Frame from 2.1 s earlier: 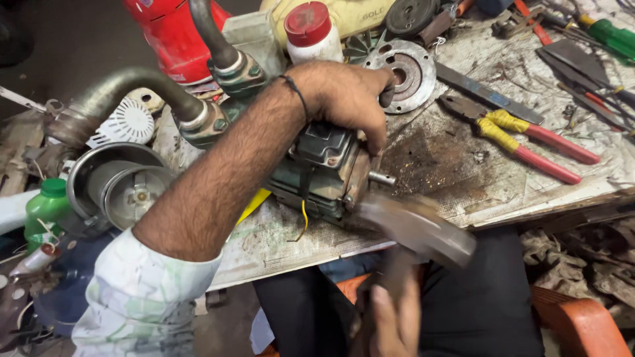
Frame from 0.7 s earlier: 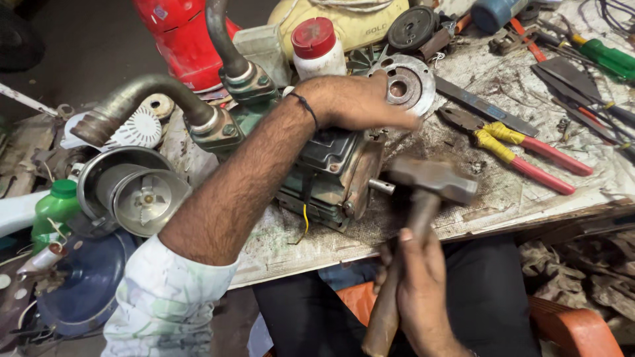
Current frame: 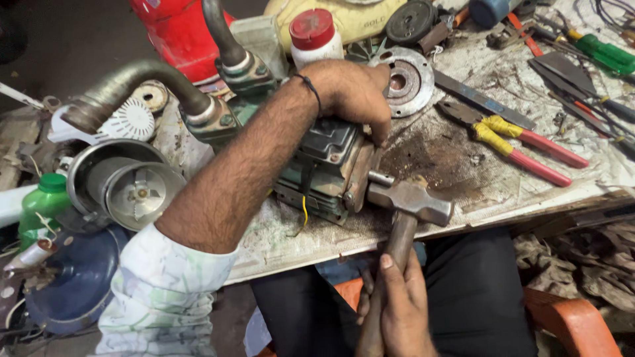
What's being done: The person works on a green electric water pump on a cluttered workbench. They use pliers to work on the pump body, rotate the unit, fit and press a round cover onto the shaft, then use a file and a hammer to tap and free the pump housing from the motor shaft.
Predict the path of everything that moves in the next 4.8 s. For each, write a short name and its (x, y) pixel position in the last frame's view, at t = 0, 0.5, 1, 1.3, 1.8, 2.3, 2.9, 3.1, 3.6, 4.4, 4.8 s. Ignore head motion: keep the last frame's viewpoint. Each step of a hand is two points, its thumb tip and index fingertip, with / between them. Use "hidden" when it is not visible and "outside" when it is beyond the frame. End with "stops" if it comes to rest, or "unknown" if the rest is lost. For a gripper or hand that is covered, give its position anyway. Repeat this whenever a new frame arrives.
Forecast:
wooden-handled steel hammer: (405, 226) (420, 256) (418, 245) (432, 229) (417, 195) (460, 216) (418, 194) (422, 215) (396, 234) (393, 246) (414, 227)
left hand: (374, 142)/(368, 84) (378, 142)/(369, 86) (390, 125)/(367, 78) (425, 76)/(373, 68) (431, 68)/(383, 80) (430, 67)/(375, 73) (432, 60)/(388, 62) (430, 64)/(376, 71) (428, 63)/(379, 74) (432, 66)/(377, 76) (431, 65)/(384, 87)
right hand: (387, 263)/(382, 244) (391, 286)/(396, 259) (387, 273)/(394, 247) (397, 258)/(406, 229) (396, 238)/(398, 216) (425, 237)/(425, 219) (403, 229)/(396, 223) (405, 238)/(402, 234) (377, 268)/(379, 244) (371, 277)/(391, 248) (394, 262)/(399, 234)

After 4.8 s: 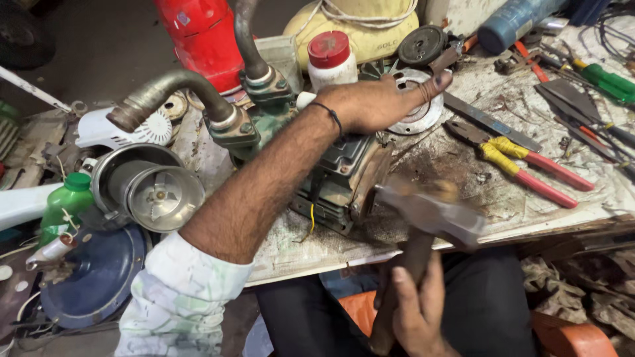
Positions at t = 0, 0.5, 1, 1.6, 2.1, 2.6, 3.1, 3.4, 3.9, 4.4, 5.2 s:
wooden-handled steel hammer: (421, 240) (465, 248) (444, 221) (420, 230) (436, 288) (391, 263) (411, 228) (409, 221) (416, 214) (450, 219) (519, 205)
left hand: (441, 86)/(395, 105) (442, 88)/(395, 103) (442, 85)/(389, 95) (439, 83)/(391, 109) (442, 86)/(393, 105) (441, 87)/(392, 111) (443, 85)/(389, 94) (440, 87)/(390, 106) (437, 85)/(387, 109) (394, 171)/(369, 81) (398, 149)/(373, 86)
right hand: (400, 273)/(405, 247) (413, 267)/(409, 246) (417, 246)/(417, 236) (398, 259)/(394, 252) (385, 301)/(376, 293) (378, 290)/(391, 265) (387, 265)/(396, 244) (387, 255)/(404, 227) (395, 248)/(396, 240) (437, 248)/(431, 244) (504, 235)/(491, 231)

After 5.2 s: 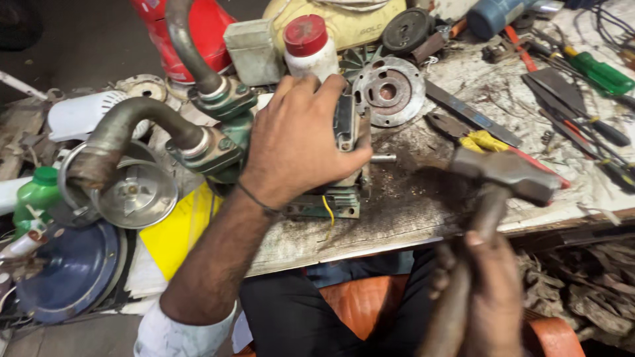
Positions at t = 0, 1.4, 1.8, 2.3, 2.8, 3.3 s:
wooden-handled steel hammer: (491, 204) (439, 178) (428, 166) (427, 171) (413, 175) (411, 170)
green electric water pump: (278, 154) (268, 155) (265, 158) stops
left hand: (365, 147)/(339, 80) (360, 103)/(341, 86) (353, 102)/(339, 87) (351, 102)/(338, 84) (352, 106)/(335, 86) (352, 109)/(337, 84)
right hand: (473, 235)/(464, 230) (441, 216)/(430, 208) (425, 199)/(410, 195) (429, 184)/(414, 198) (421, 186)/(410, 200) (422, 182)/(409, 196)

